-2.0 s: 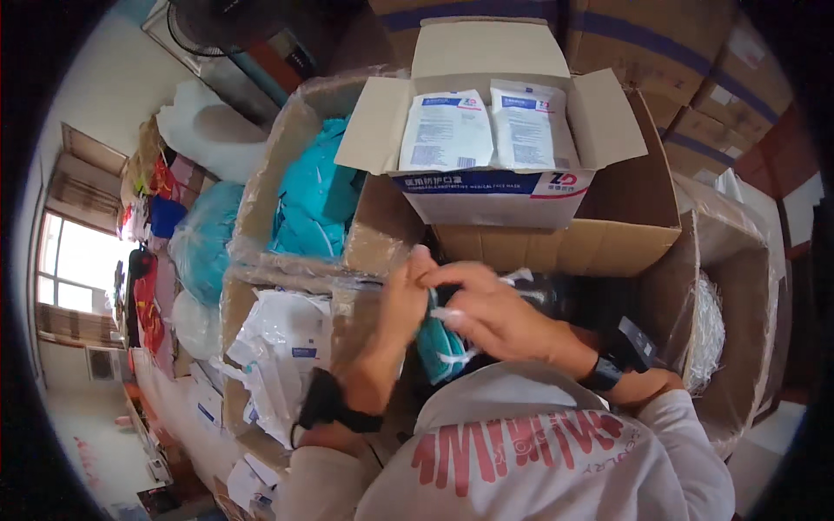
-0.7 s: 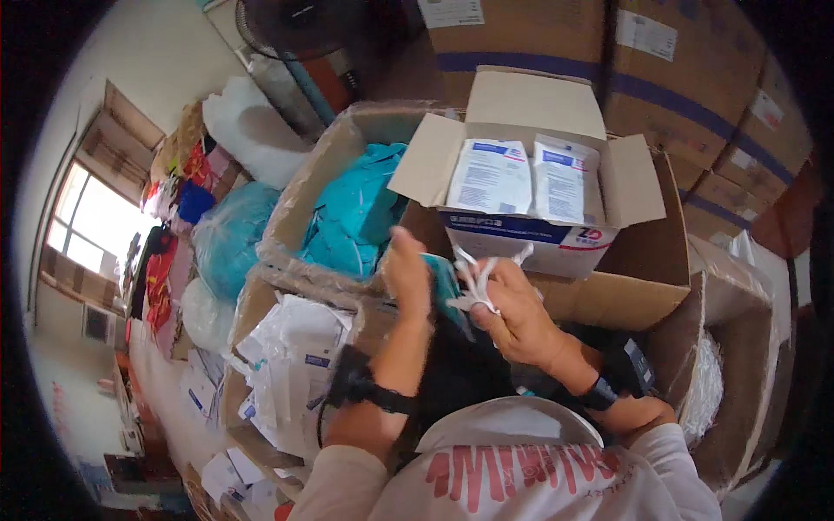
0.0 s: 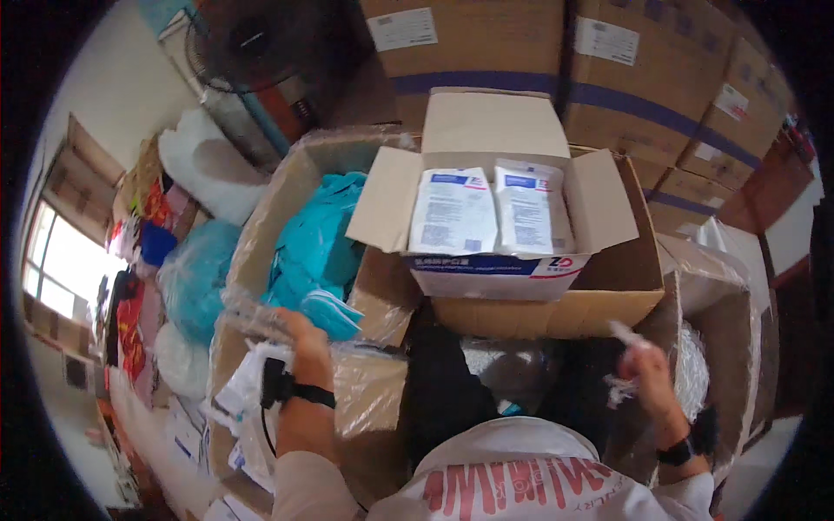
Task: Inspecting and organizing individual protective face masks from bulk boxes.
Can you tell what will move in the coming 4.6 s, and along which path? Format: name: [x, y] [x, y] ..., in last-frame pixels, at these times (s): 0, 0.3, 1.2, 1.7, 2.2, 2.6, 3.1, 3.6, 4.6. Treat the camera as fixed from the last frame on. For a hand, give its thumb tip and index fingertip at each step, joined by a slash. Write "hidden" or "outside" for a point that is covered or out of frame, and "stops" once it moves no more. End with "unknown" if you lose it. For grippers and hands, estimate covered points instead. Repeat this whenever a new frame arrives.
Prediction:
teal face masks: [328, 314] [305, 230] hidden hidden hidden hidden hidden hidden hidden
white mask packet: [530, 208] [530, 208] [533, 195] [541, 146] [536, 278] [509, 361] [463, 423] [449, 393] [474, 379]
white mask packet: [453, 211] [453, 211] [463, 199] [471, 212] [521, 303] [499, 371] [454, 425] [442, 398] [471, 384]
left hand: [272, 305]/[285, 303] [258, 212]/[265, 224] [467, 219]/[454, 209] [510, 176]/[511, 172] [508, 281]/[513, 234] [502, 327]/[497, 316] [492, 376]/[480, 370] [432, 329]/[435, 331] [458, 339]/[457, 336]
right hand: [649, 345]/[637, 370] [724, 375]/[729, 379] [502, 239]/[521, 214] [560, 222]/[562, 179] [581, 297]/[621, 209] [548, 324]/[561, 315] [506, 385]/[520, 376] [499, 440]/[506, 424] [479, 381]/[471, 373]

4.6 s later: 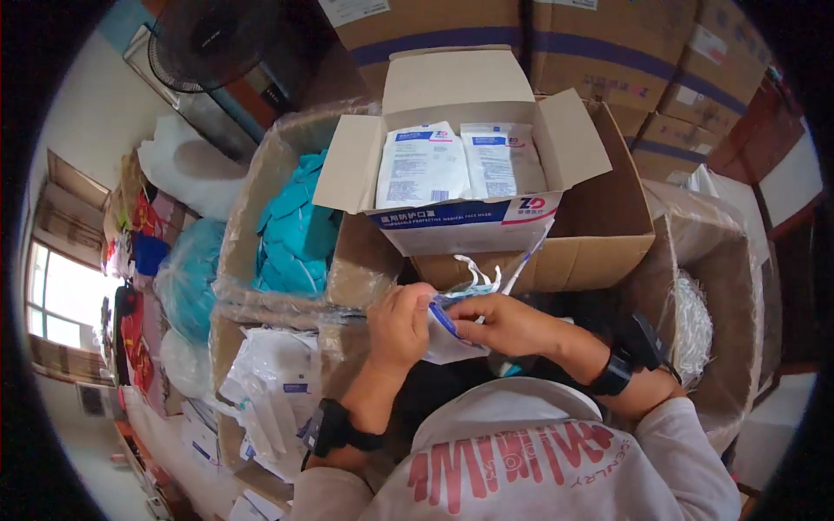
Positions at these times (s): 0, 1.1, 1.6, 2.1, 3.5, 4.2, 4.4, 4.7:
white mask packet: [446, 333] [434, 340] [423, 355] [253, 350] hidden hidden hidden hidden
white mask packet: [443, 339] [431, 345] [421, 363] [255, 359] hidden hidden hidden hidden
teal face masks: [450, 300] [498, 377] [486, 387] [548, 191] [507, 311] [482, 346] [443, 360] [447, 349]
white elastic straps: [477, 276] hidden hidden [516, 303] [579, 277] [507, 255] [487, 321] [491, 310]
left hand: [427, 295]/[427, 292] [413, 320]/[423, 311] [405, 321]/[407, 312] [235, 383]/[236, 381] [457, 303]/[477, 293] [476, 342]/[473, 324] [442, 347]/[443, 329] [463, 314]/[461, 295]
right hand: [455, 336]/[448, 330] [460, 336]/[457, 325] [448, 342]/[450, 337] [577, 206]/[551, 195] [551, 321]/[553, 299] [502, 353]/[492, 309] [474, 366]/[470, 352] [465, 351]/[473, 345]

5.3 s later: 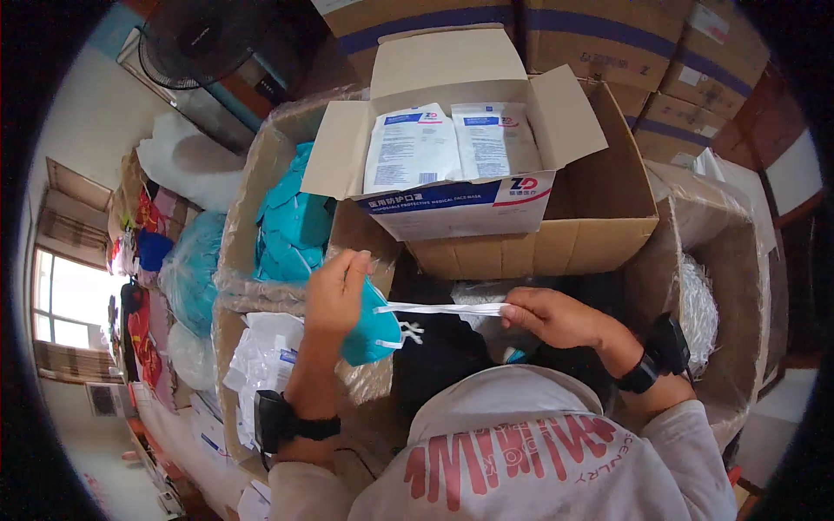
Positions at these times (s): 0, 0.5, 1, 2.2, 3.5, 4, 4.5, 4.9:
teal face masks: [370, 326] [391, 421] [438, 389] [457, 399] hidden [431, 389] [401, 304] [363, 286]
white elastic straps: [443, 309] [469, 360] [441, 335] [478, 358] [496, 414] [435, 335] [443, 288] [425, 263]
left hand: [366, 258]/[366, 270] [443, 399]/[438, 393] [422, 322]/[445, 319] [478, 378]/[477, 371] [467, 428]/[453, 427] [424, 355]/[419, 366] [335, 190]/[343, 233] [287, 185]/[297, 225]
right hand: [505, 315]/[509, 321] [489, 318]/[499, 349] [469, 357]/[471, 376] [483, 369]/[491, 383] [544, 417]/[555, 420] [628, 296]/[631, 319] [462, 253]/[443, 300] [466, 289]/[454, 313]

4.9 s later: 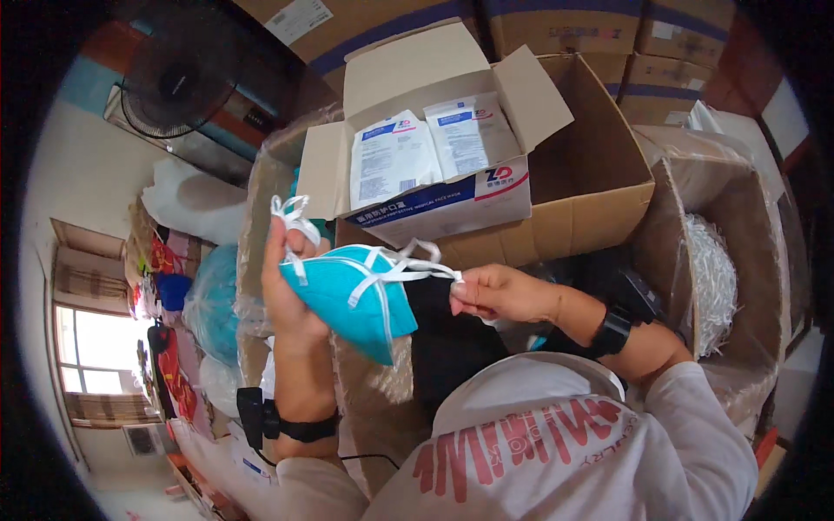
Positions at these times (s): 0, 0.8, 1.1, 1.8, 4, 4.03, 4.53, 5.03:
teal face masks: [354, 297] [334, 321] [310, 311] [431, 378] [479, 396] [473, 389] [438, 368] [411, 341]
white elastic straps: [410, 267] [414, 322] [407, 319] [460, 337] [498, 364] [495, 356] [467, 331] [447, 318]
left hand: [272, 216]/[286, 251] [237, 227]/[259, 280] [223, 241]/[246, 272] [468, 349]/[471, 338] [496, 384]/[496, 378] [497, 375]/[496, 367] [454, 310]/[466, 323] [405, 280]/[409, 283]
right hand: [458, 286]/[451, 311] [450, 317]/[437, 345] [462, 318]/[450, 346] [477, 343]/[475, 339] [598, 321]/[602, 335] [583, 313]/[583, 327] [470, 314]/[456, 284] [515, 314]/[511, 285]

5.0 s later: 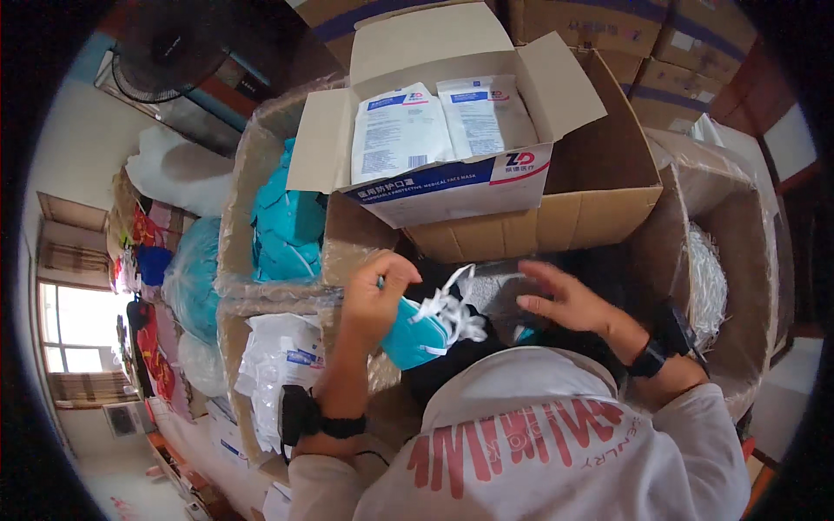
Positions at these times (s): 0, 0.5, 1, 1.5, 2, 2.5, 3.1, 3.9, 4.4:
teal face masks: [412, 333] [440, 342] [401, 230] [390, 244] [392, 230] [362, 291] hidden hidden hidden
white elastic straps: [452, 310] [486, 251] [454, 244] [430, 243] [362, 262] [526, 256] hidden hidden hidden
white mask packet: [485, 116] [485, 116] [485, 116] [485, 116] [485, 116] [485, 116] [485, 116] [477, 89] [414, 113]
left hand: [409, 266]/[412, 269] [412, 231]/[422, 258] [350, 138]/[371, 162] [299, 169]/[338, 196] [359, 195]/[387, 222] [293, 278]/[318, 273] [207, 181]/[215, 182] [424, 143]/[390, 104] [389, 110]/[376, 111]
right hand: [521, 308]/[515, 277] [433, 307]/[435, 299] [379, 357]/[393, 343] [412, 175]/[393, 208] [361, 288]/[353, 280] [529, 268]/[521, 280] [700, 239]/[702, 243] [488, 128]/[495, 122] [406, 153]/[420, 145]

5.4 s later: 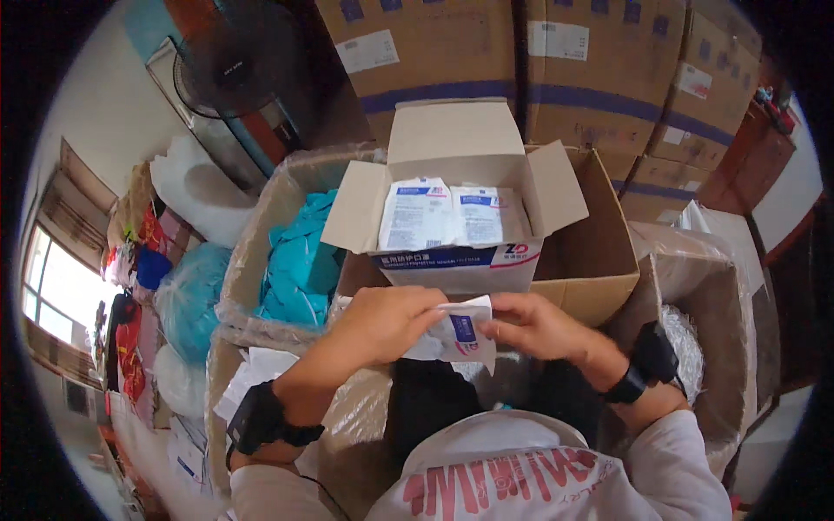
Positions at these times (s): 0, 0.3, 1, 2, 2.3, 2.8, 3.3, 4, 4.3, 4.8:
white mask packet: [453, 333] [426, 383] [394, 351] [410, 355] [404, 350] [399, 351] [405, 374] [354, 402] [409, 402] [262, 406]
white mask packet: [446, 337] [418, 385] [388, 357] [407, 361] [401, 355] [398, 355] [403, 379] [359, 406] [412, 407] [266, 413]
teal face mask: hidden hidden hidden [457, 288] [491, 284] [445, 381] [449, 394] [456, 368] [518, 366] [532, 362]
teal face mask: hidden hidden hidden hidden [408, 331] [408, 336] [401, 314] [391, 283] [475, 281] [500, 281]
left hand: [439, 316]/[435, 310] [450, 356]/[444, 353] [372, 309]/[378, 312] [374, 333]/[379, 328] [364, 343]/[371, 333] [378, 343]/[384, 337] [384, 358]/[389, 353] [339, 360]/[338, 343] [406, 364]/[404, 362] [225, 389]/[222, 391]
right hand: [483, 330]/[471, 316] [470, 366]/[487, 357] [480, 415]/[487, 406] [499, 285]/[491, 278] [528, 263]/[514, 253] [444, 349]/[427, 340] [441, 360]/[433, 352] [457, 286]/[451, 290] [525, 291]/[517, 294] [546, 297]/[538, 301]

